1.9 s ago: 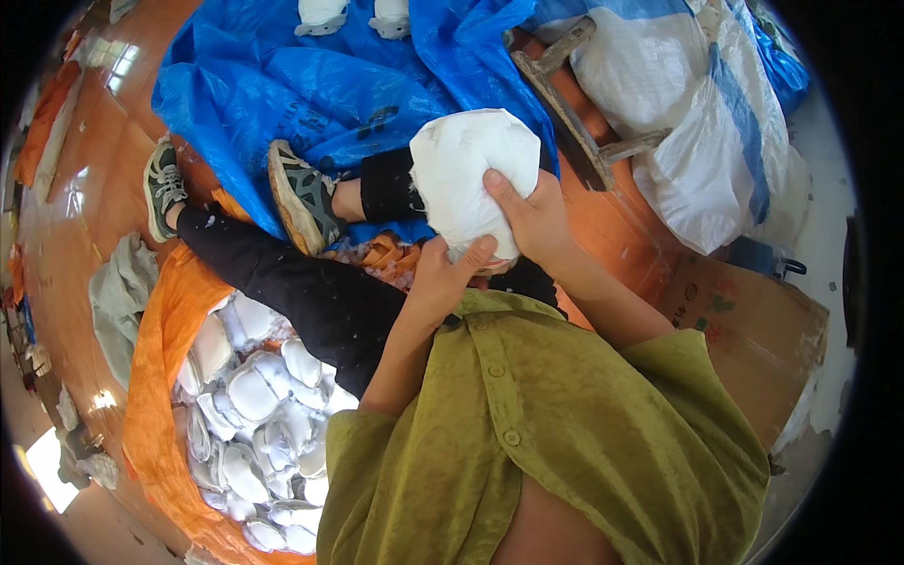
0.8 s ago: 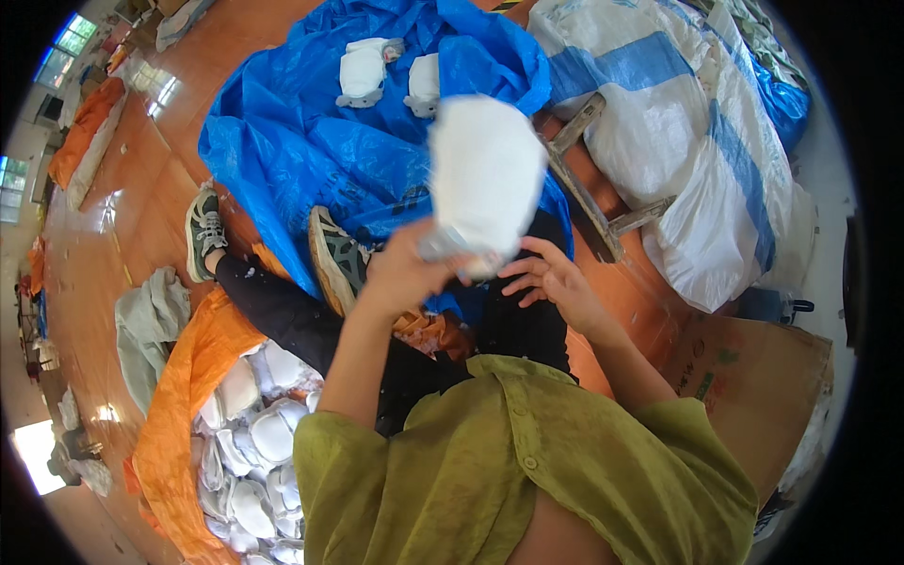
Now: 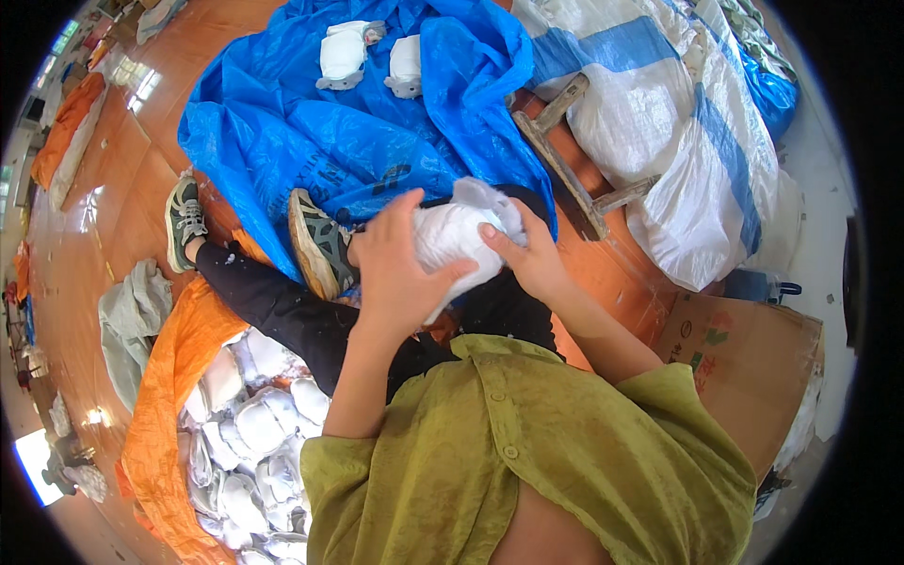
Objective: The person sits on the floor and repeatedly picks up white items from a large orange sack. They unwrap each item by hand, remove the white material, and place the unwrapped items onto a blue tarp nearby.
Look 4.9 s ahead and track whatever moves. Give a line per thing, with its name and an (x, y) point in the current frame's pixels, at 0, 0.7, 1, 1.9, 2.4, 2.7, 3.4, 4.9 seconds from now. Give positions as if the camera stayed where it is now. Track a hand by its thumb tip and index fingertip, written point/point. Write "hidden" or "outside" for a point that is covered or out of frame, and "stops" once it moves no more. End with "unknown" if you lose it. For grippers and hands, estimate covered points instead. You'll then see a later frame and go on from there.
white and grey plush toy: (460, 240) (453, 246) (457, 275) (359, 56) (373, 64) stops
white and grey plush toy: hidden hidden hidden hidden (303, 394) (303, 394) (321, 336) (434, 272)
left hand: (468, 256)/(427, 208) (426, 266)/(410, 245) (416, 263)/(410, 239) (270, 162)/(260, 157) (314, 414)/(294, 429) (351, 402)/(314, 403) (312, 365)/(311, 347) (455, 297)/(449, 284)
right hand: (483, 231)/(483, 214) (507, 243)/(491, 205) (493, 269)/(472, 239) (503, 285)/(499, 267) (513, 224)/(514, 220) (507, 228)/(505, 224) (469, 257)/(460, 242) (446, 325)/(452, 291)

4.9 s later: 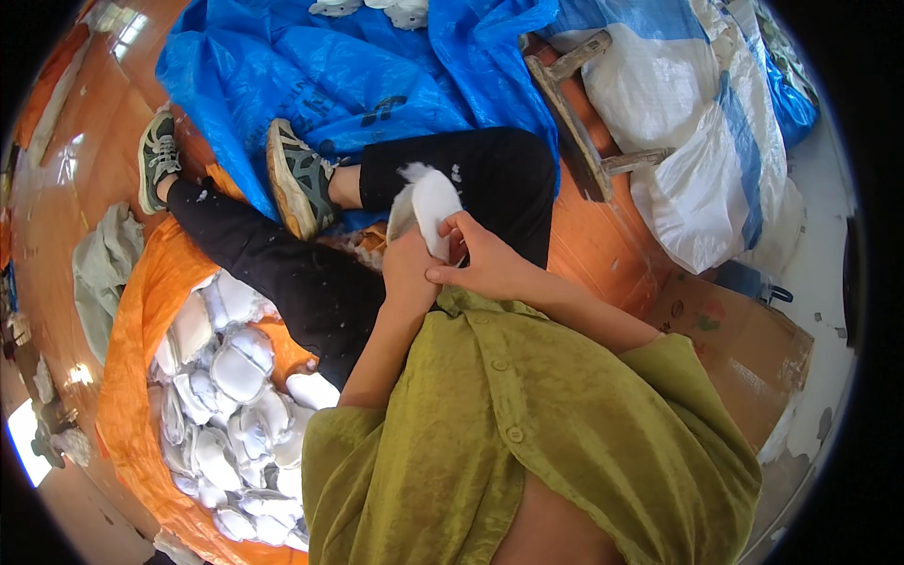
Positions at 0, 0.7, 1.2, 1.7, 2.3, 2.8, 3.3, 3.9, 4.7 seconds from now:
white and grey plush toy: (425, 215) (442, 230) (438, 234) (454, 254) (452, 250) (430, 210) (441, 224) (452, 222) (461, 292)
left hand: (447, 244)/(441, 229) (452, 268)/(449, 237) (454, 240)/(449, 229) (456, 242)/(457, 237) (427, 229)/(422, 218) (443, 237)/(432, 229) (425, 236)/(411, 233) (458, 243)/(441, 237) (458, 291)/(463, 280)
right hand: (435, 275)/(444, 237) (460, 270)/(469, 244) (472, 249)/(463, 240) (481, 256)/(466, 255) (463, 212)/(462, 202) (443, 234)/(441, 223) (454, 253)/(458, 247) (471, 228)/(484, 209) (463, 295)/(473, 280)

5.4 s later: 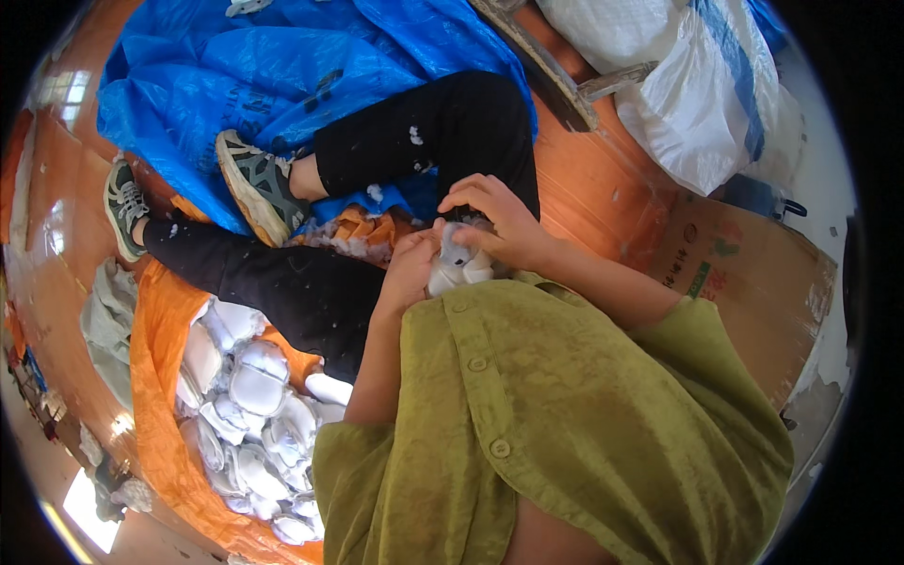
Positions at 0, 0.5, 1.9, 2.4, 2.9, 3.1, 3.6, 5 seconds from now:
white and grey plush toy: (459, 260) (470, 264) (483, 263) (487, 252) (472, 257) (475, 253) (480, 243) (453, 247)
left hand: (442, 223)/(461, 232) (456, 235)/(465, 228) (465, 253)/(473, 237) (482, 255)/(478, 237) (464, 260)/(459, 241) (469, 256)/(468, 250) (469, 239)/(463, 225) (441, 248)/(442, 243)
right hand: (457, 236)/(455, 221) (483, 252)/(473, 236) (504, 270)/(501, 246) (498, 282)/(513, 269) (491, 277)/(499, 268) (495, 282)/(487, 272) (479, 248)/(480, 242) (452, 257)/(467, 251)

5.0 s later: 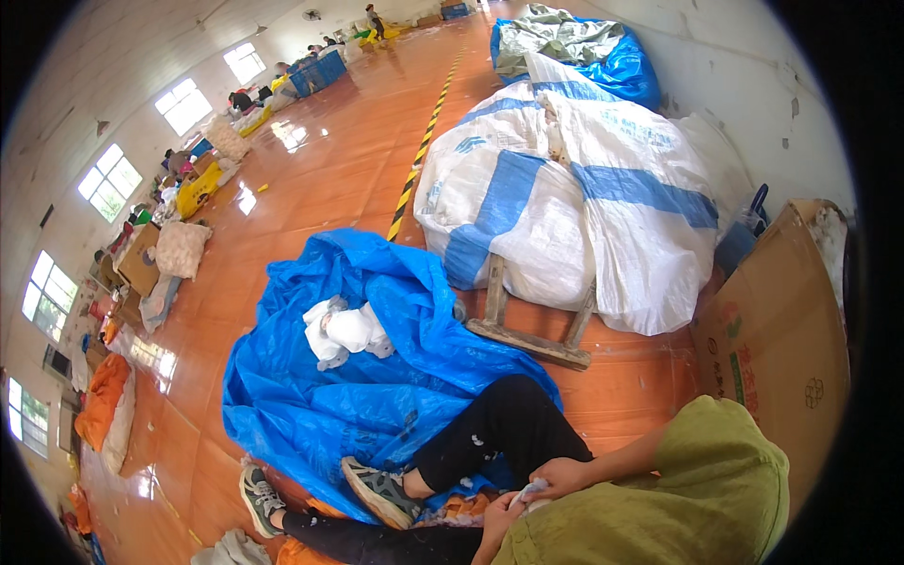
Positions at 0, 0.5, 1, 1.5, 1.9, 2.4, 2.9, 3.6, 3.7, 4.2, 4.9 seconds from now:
white and grey plush toy: (531, 494) (532, 497) (521, 497) (532, 490) (525, 494) (531, 503) (535, 495) (523, 489) (520, 489) (503, 490) (509, 487)
left hand: (524, 499)/(526, 496) (520, 510)/(527, 500) (515, 508)/(512, 507) (517, 500)/(522, 493) (511, 501)/(508, 495) (521, 509)/(525, 505) (520, 494)/(529, 489) (513, 491)/(521, 481) (512, 494)/(521, 481) (511, 495)/(509, 476) (503, 491)/(499, 479)
right hand: (528, 501)/(542, 493) (527, 504)/(537, 494) (508, 499)/(526, 488) (519, 480)/(522, 482) (518, 502)/(529, 494) (526, 497)/(534, 489) (529, 480)/(537, 479) (510, 465)/(526, 466) (502, 473)/(517, 464) (484, 477)/(496, 468) (499, 486)/(500, 474)

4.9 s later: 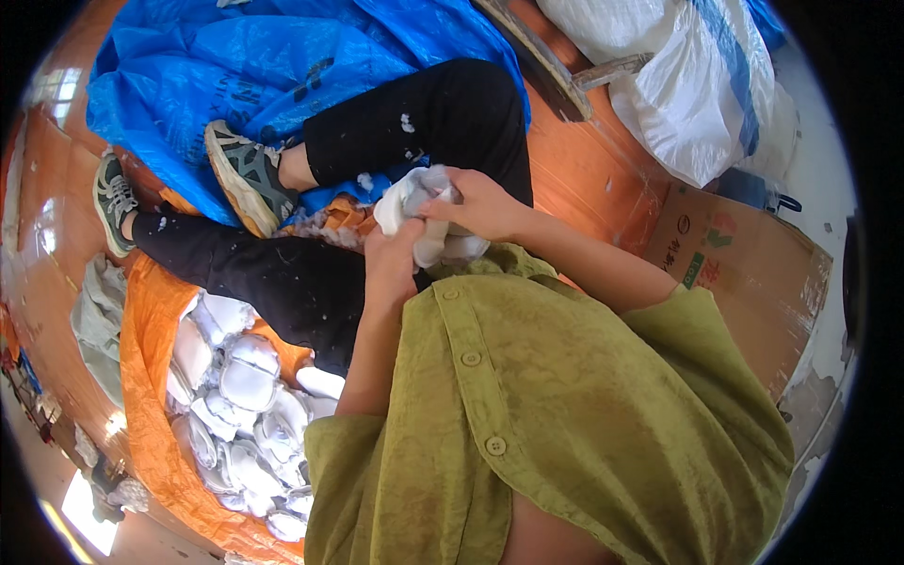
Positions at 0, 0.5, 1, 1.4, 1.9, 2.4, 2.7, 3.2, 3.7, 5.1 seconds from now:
white and grey plush toy: (428, 216) (442, 223) (449, 219) (444, 229) (450, 249) (449, 235) (456, 223) (439, 221) (432, 217) (414, 215)
left hand: (419, 218)/(415, 197) (449, 222)/(446, 209) (427, 208)/(433, 209) (411, 201)/(426, 207) (452, 242)/(447, 227) (454, 238)/(450, 209) (452, 229)/(454, 225) (412, 213)/(420, 216) (408, 204)/(413, 194) (370, 207)/(380, 189)
right hand: (420, 210)/(421, 190) (428, 201)/(453, 206) (449, 196)/(443, 207) (445, 214)/(435, 200) (440, 232)/(437, 216) (437, 216)/(439, 201) (434, 184)/(435, 183) (424, 200)/(422, 212) (424, 215)/(432, 197) (419, 200)/(411, 202)

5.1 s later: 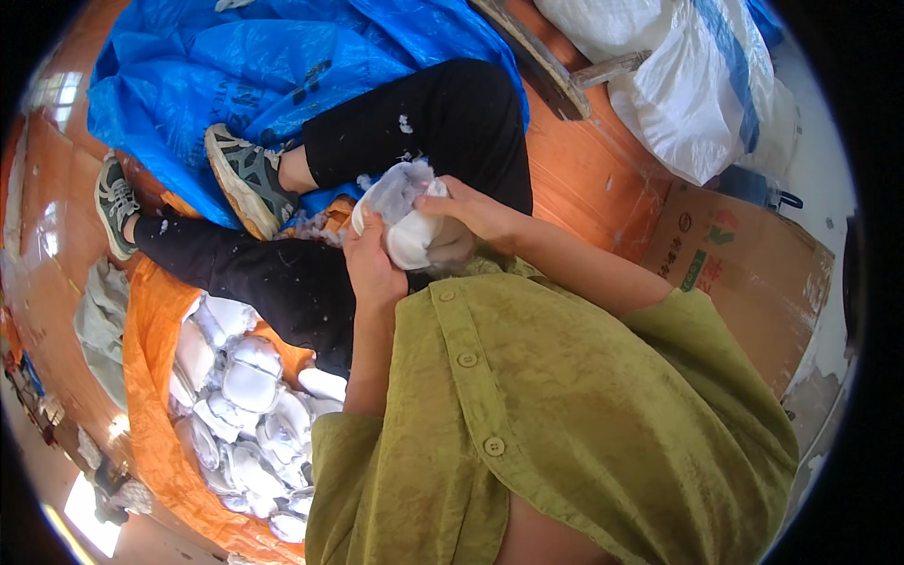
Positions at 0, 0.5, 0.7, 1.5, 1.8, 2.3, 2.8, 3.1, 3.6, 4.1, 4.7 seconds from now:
white and grey plush toy: (414, 216) (420, 220) (426, 227) (402, 203) (413, 227) (422, 222) (416, 212) (408, 213) (412, 237) (401, 226) (418, 214)
left hand: (370, 208)/(380, 190) (384, 205)/(402, 192) (401, 212)/(418, 205) (408, 199)/(392, 185) (388, 217)/(382, 197) (406, 227)/(390, 202) (424, 206)/(396, 201) (407, 200)/(401, 200) (370, 219)/(411, 203) (435, 221)/(405, 197) (454, 245)/(413, 190)
right hand: (418, 200)/(411, 203) (437, 202)/(420, 189) (443, 214)/(431, 199) (414, 247)/(412, 208) (435, 194)/(429, 180) (426, 227)/(431, 210) (427, 203)/(433, 192) (424, 214)/(432, 202) (425, 215)/(429, 201) (422, 193)/(428, 184) (418, 213)/(438, 232)

